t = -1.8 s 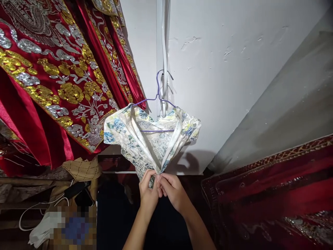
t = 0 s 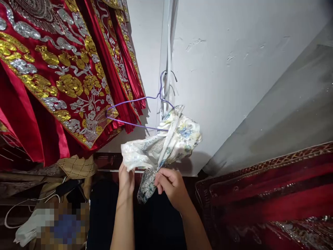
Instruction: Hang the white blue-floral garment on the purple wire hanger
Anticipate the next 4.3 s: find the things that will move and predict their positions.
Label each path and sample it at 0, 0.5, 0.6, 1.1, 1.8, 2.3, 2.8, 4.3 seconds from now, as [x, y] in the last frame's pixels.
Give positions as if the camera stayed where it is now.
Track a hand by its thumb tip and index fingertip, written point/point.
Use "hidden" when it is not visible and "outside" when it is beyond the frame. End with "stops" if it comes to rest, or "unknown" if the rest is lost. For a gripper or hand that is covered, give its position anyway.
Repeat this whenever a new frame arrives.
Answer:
white blue-floral garment: [159, 149] [164, 154] [165, 156] [165, 175] [148, 165] [145, 162] [155, 163] [154, 157]
purple wire hanger: [153, 111] [153, 111] [153, 111] [153, 111] [153, 111] [153, 111] [153, 111] [164, 106]
left hand: [128, 156]/[135, 154] [173, 182]/[177, 183] [172, 176]/[176, 171] [160, 166]/[155, 167] [123, 165]/[116, 171] [120, 151]/[120, 157] [126, 145]/[127, 151] [109, 113]/[111, 129]
right hand: [158, 177]/[158, 189] [185, 165]/[160, 168] [182, 166]/[162, 169] [178, 165]/[172, 164] [158, 136]/[156, 140] [154, 131]/[150, 133] [184, 135]/[181, 135] [193, 125]/[186, 129]

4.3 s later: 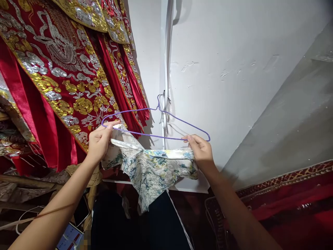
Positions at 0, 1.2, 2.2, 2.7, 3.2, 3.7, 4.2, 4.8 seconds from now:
white blue-floral garment: [152, 168] [158, 167] [166, 172] [167, 174] [166, 173] [163, 172] [158, 171] [158, 172]
purple wire hanger: [157, 122] [155, 121] [169, 125] [168, 131] stops
left hand: [113, 127]/[114, 141] [122, 129]/[111, 118] [132, 145]/[125, 125] [114, 150]/[116, 147] [114, 144]/[117, 143] [114, 140]/[118, 134] [110, 137]/[120, 131] [114, 130]/[124, 126]
right hand: [190, 137]/[184, 140] [203, 121]/[198, 129] [227, 123]/[219, 130] [224, 127]/[220, 134] [224, 131]/[221, 139] [217, 135]/[214, 142] [213, 134]/[213, 140] [221, 134]/[206, 145]

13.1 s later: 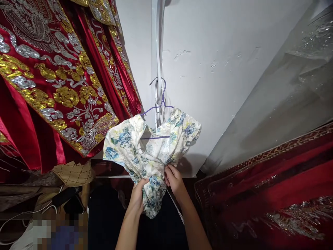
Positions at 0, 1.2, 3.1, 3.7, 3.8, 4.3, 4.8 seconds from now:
white blue-floral garment: [152, 158] [154, 148] [160, 181] [157, 171] [150, 169] [143, 170] [154, 160]
right hand: [165, 166]/[165, 174] [163, 159]/[161, 164] [174, 169]/[154, 164] [164, 147]/[163, 129] [160, 138]/[161, 121] [171, 148]/[164, 140] [181, 152]/[172, 143]

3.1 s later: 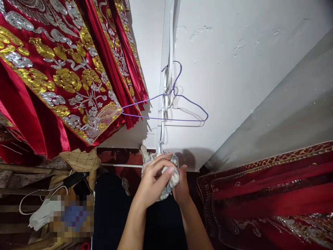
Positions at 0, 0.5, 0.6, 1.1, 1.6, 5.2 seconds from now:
white blue-floral garment: [165, 175] [163, 165] [155, 162] [147, 162] [160, 154] [153, 145]
left hand: [169, 167]/[174, 168] [150, 171]/[142, 177] [138, 164]/[136, 167] [115, 154]/[122, 150] [142, 111]/[147, 109] [143, 158]/[143, 154]
right hand: [181, 164]/[159, 158] [171, 140]/[171, 122] [167, 131]/[169, 113] [179, 143]/[171, 134] [189, 147]/[180, 137] [162, 166]/[165, 176]

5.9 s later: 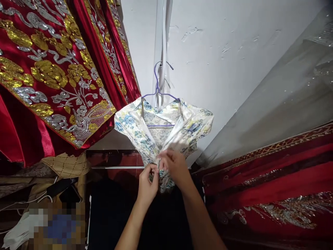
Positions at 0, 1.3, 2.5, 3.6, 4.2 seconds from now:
white blue-floral garment: [162, 139] [154, 138] [153, 167] [157, 152] [155, 154]
left hand: [159, 171]/[160, 171] [114, 135]/[115, 136] [153, 154]/[155, 143] [125, 127]/[124, 131] [129, 109]/[135, 104]
right hand: [161, 156]/[157, 159] [161, 152]/[161, 158] [157, 150]/[150, 147] [178, 130]/[174, 130] [184, 131]/[183, 113]

